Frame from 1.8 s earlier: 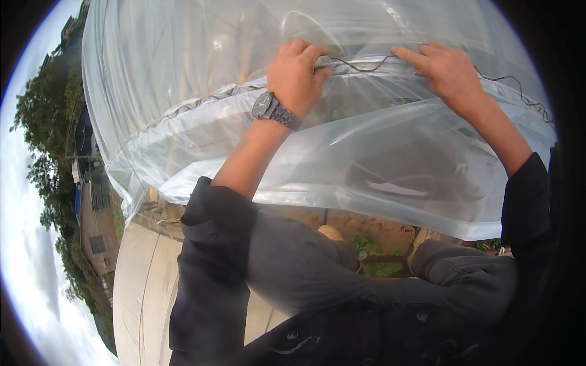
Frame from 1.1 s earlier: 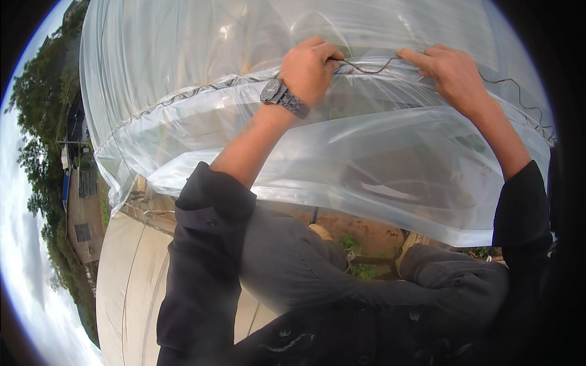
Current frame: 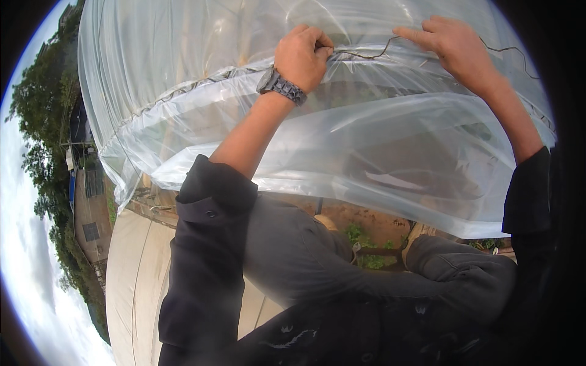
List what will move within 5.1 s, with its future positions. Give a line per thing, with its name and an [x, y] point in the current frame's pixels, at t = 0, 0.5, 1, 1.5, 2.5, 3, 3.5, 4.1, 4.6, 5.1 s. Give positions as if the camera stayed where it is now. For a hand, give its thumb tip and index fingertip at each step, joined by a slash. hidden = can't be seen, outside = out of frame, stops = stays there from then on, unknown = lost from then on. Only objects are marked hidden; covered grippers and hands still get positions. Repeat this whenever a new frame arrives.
zigzag metal spring wire: [485, 46] [480, 23] [484, 59] [490, 79] [487, 91] [486, 86] [489, 79] [496, 77] [493, 91] [490, 51]
left hand: [328, 49]/[325, 45] [333, 49]/[327, 41] [336, 49]/[334, 46] [345, 52]/[334, 45] [352, 55]/[341, 42] [351, 53]/[345, 42] [349, 54]/[344, 45] [350, 53]/[345, 45] [348, 49]/[340, 46] [330, 47]/[337, 34]
right hand: [434, 37]/[398, 24] [424, 22]/[386, 12] [426, 38]/[395, 21] [432, 53]/[404, 31] [427, 59]/[406, 37] [428, 56]/[403, 33] [429, 53]/[403, 35] [435, 54]/[405, 37] [435, 64]/[407, 42] [440, 44]/[406, 25]

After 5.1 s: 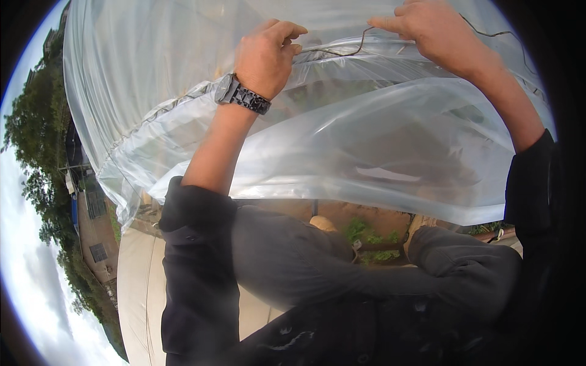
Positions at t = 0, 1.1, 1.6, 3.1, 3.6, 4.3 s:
zigzag metal spring wire: [472, 27] [472, 28] [357, 40] [481, 93] stops
left hand: [301, 48]/[306, 33] [302, 51]/[294, 49] [304, 49]/[302, 40] [364, 40]/[360, 37] [364, 35]/[358, 34] [369, 48]/[365, 35]
right hand: [417, 27]/[377, 12] [413, 27]/[376, 11] [412, 28]/[378, 10] [417, 61]/[391, 32] [416, 63]/[390, 32] [412, 56]/[393, 31]

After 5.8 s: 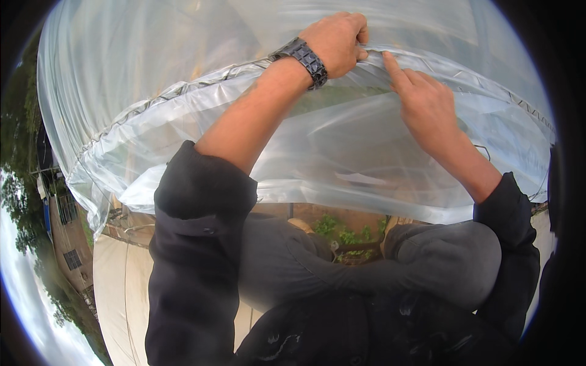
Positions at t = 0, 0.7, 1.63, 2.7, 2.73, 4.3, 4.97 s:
zigzag metal spring wire: [478, 146] [378, 52] [393, 57] [495, 61] [496, 60] [511, 143] [510, 160]
left hand: [367, 53]/[359, 39] [361, 52]/[357, 40] [354, 43]/[350, 26] [353, 50]/[350, 37] [353, 50]/[350, 37] [412, 44]/[408, 44] [415, 46]/[412, 45]
right hand: [405, 90]/[388, 55] [407, 91]/[385, 55] [408, 49]/[385, 19] [424, 49]/[418, 26] [424, 50]/[419, 27] [452, 75]/[459, 76] [447, 81]/[453, 83]

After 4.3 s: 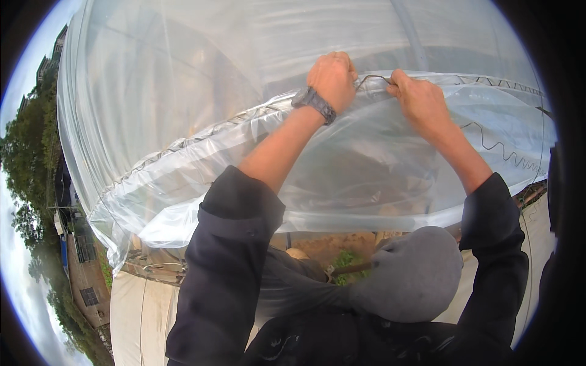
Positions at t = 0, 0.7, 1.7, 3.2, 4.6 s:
zigzag metal spring wire: [469, 124] [474, 142] [497, 135] [471, 117] [468, 140]
translucent plastic greenhouse sheet: [330, 142] [330, 142] [330, 142] [395, 141] [429, 100]
left hand: [350, 72]/[347, 73] [353, 73]/[350, 73] [379, 80]/[370, 71] [367, 78]/[363, 71] [359, 90]/[356, 80]
right hand: [390, 86]/[398, 84] [391, 93]/[398, 92] [439, 94]/[446, 96] [429, 245]/[430, 243] [512, 90]/[515, 91]

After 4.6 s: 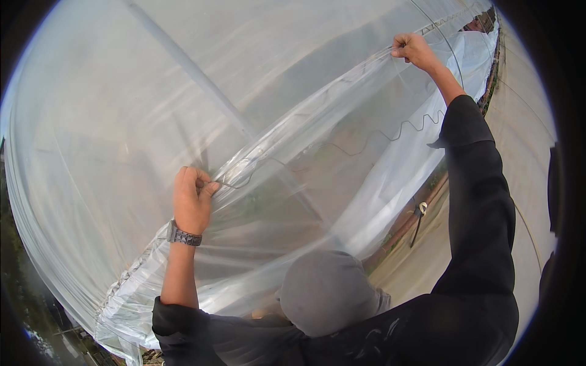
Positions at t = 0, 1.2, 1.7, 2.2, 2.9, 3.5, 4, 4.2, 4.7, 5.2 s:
zigzag metal spring wire: [353, 154] [346, 147] [346, 147] [346, 147] [346, 147] [346, 147] [370, 137] [348, 137] [347, 106] [334, 109]
translucent plastic greenhouse sheet: [284, 151] hidden hidden [274, 190] [313, 144] [337, 127] stops
left hand: [215, 185]/[206, 182] [227, 154]/[224, 139] [247, 143]/[241, 116] [232, 125]/[241, 109] [353, 69]/[374, 58] unknown

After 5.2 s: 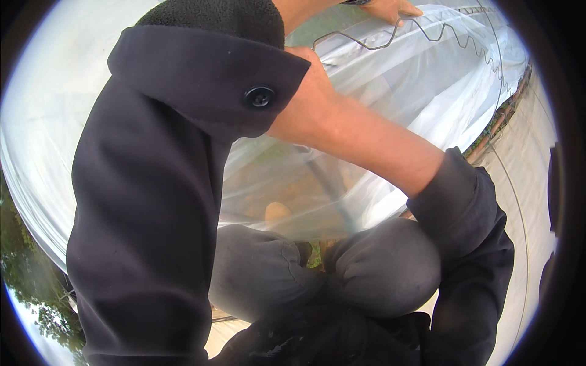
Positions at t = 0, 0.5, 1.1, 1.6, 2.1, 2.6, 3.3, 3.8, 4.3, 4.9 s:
zigzag metal spring wire: [375, 48] [376, 58] [389, 93] [385, 138] [412, 54] [420, 46] outside [406, 5] [440, 63] [454, 63]
right hand: [239, 108]/[241, 101] [248, 111]/[262, 110] [285, 107]/[299, 107] [286, 122]/[303, 124] [310, 104]/[327, 95] [341, 89]/[354, 78] [328, 64]/[329, 46] [328, 60]/[331, 39] [368, 60]/[380, 61] [362, 61]/[377, 60]

